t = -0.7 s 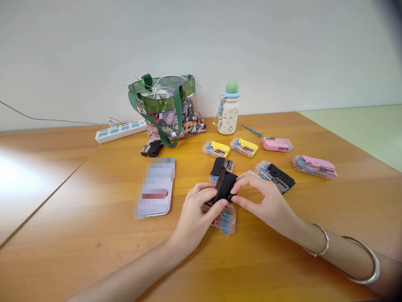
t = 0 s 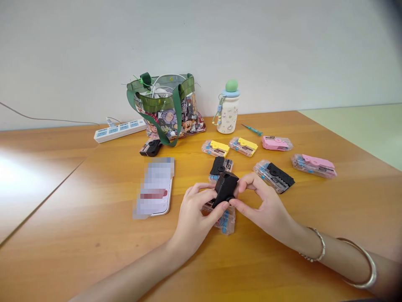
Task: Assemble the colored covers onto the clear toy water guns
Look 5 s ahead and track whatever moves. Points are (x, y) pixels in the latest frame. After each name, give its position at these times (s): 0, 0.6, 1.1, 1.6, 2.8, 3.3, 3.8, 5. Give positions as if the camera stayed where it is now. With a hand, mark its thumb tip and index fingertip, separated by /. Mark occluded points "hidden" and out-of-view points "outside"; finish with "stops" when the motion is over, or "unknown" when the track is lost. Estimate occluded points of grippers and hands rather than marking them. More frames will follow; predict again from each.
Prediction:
black plastic gun cover: (225, 189) (234, 194) (248, 166) (245, 165) (233, 206) (234, 208) (237, 204) (237, 206)
clear toy water gun: (225, 220) (225, 220) (221, 216) (217, 190) (211, 200) (211, 202) (213, 202) (215, 210)
left hand: (225, 202)/(223, 212) (229, 205)/(224, 210) (226, 224)/(227, 202) (217, 188)/(217, 179) (212, 187)/(214, 189) (210, 186)/(213, 193) (216, 191)/(215, 194) (219, 197)/(221, 197)
right hand: (232, 198)/(241, 197) (231, 199)/(233, 188) (250, 167)/(246, 170) (245, 170)/(238, 168) (229, 209)/(221, 198) (229, 210)/(222, 201) (231, 203)/(225, 196) (234, 214)/(220, 197)

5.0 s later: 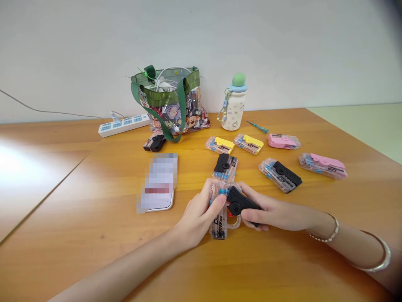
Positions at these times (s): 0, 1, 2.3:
black plastic gun cover: (242, 204) (235, 198) (233, 208)
clear toy water gun: (220, 206) (217, 198) (218, 199)
left hand: (223, 194)/(225, 194) (217, 188)/(217, 189) (219, 193)/(218, 189)
right hand: (239, 212)/(224, 194) (234, 201)/(237, 199) (232, 210)/(225, 209)

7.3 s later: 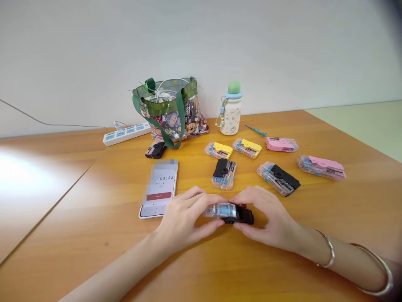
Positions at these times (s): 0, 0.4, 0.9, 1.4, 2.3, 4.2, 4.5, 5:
black plastic gun cover: (239, 215) (239, 214) (230, 205) (233, 206) (241, 200) (306, 169) stops
clear toy water gun: (220, 211) (218, 213) (217, 204) (212, 200) (220, 202) (292, 165) stops
left hand: (221, 217)/(223, 203) (219, 216)/(223, 200) (216, 200)/(213, 190) (217, 207)/(213, 193) (211, 213)/(221, 195) unknown
right hand: (237, 219)/(234, 210) (235, 215)/(228, 201) (236, 210)/(240, 202) (232, 216)/(230, 201) (240, 209)/(231, 195) unknown

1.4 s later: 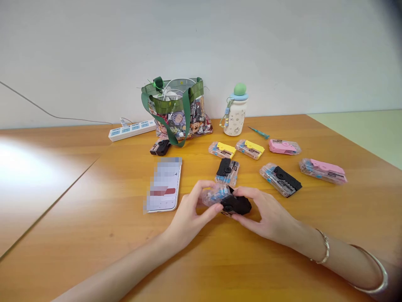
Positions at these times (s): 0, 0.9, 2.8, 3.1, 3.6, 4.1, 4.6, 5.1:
black plastic gun cover: (236, 204) (244, 198) (308, 171) stops
clear toy water gun: (215, 197) (223, 199) (294, 167) stops
black plastic gun cover: (287, 178) (287, 178) (287, 178) (287, 178) (287, 178) (290, 180) (273, 169) (244, 199)
clear toy water gun: (274, 178) (274, 178) (274, 178) (274, 178) (274, 178) (274, 173) (258, 168) (225, 194)
right hand: (235, 213)/(234, 197) (243, 206)/(236, 192) unknown

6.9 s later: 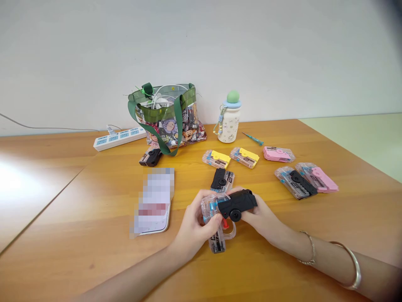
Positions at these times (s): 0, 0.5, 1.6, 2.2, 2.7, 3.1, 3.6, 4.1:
black plastic gun cover: (237, 204) (239, 203) (248, 212) (279, 258) (309, 233) (256, 192) (233, 204) (218, 196)
clear toy water gun: (215, 218) (215, 219) (221, 215) (233, 266) (217, 219) (224, 248) (217, 255) (217, 255)
left hand: (226, 212)/(220, 203) (224, 214)/(222, 202) (228, 223)/(222, 205) (235, 255)/(237, 248) (221, 227)/(219, 200) (229, 253)/(237, 233) (223, 226)/(220, 222) (208, 211)/(210, 223)
right hand: (230, 213)/(226, 199) (234, 209)/(227, 195) (248, 212)/(245, 214) (262, 243)/(239, 236) (276, 215)/(267, 209) (256, 198)/(256, 188) (235, 217)/(229, 200) (220, 224)/(224, 216)

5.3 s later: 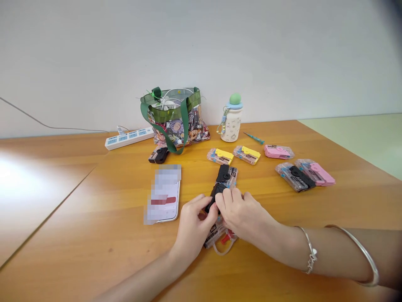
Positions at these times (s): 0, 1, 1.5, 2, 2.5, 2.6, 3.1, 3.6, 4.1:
black plastic gun cover: (215, 197) (221, 189) (230, 208) (222, 205) (222, 210) (220, 210) (215, 207) (221, 204) (225, 205)
small black round cap: hidden hidden (241, 198) (231, 200) hidden hidden hidden (248, 188) (246, 184)
left hand: (215, 203)/(212, 218) (218, 197)/(221, 206) (221, 200)/(233, 204) (221, 206)/(225, 208) (221, 214)/(218, 219) (219, 212)/(217, 219) (216, 205)/(215, 216) (222, 207)/(225, 208) (216, 214)/(234, 211)
right hand: (227, 204)/(226, 207) (229, 199)/(232, 197) (236, 201)/(227, 198) (234, 201)/(232, 198) (234, 207)/(234, 215) (232, 206)/(232, 212) (226, 198)/(226, 205) (251, 189)/(245, 189) (238, 208)/(231, 203)

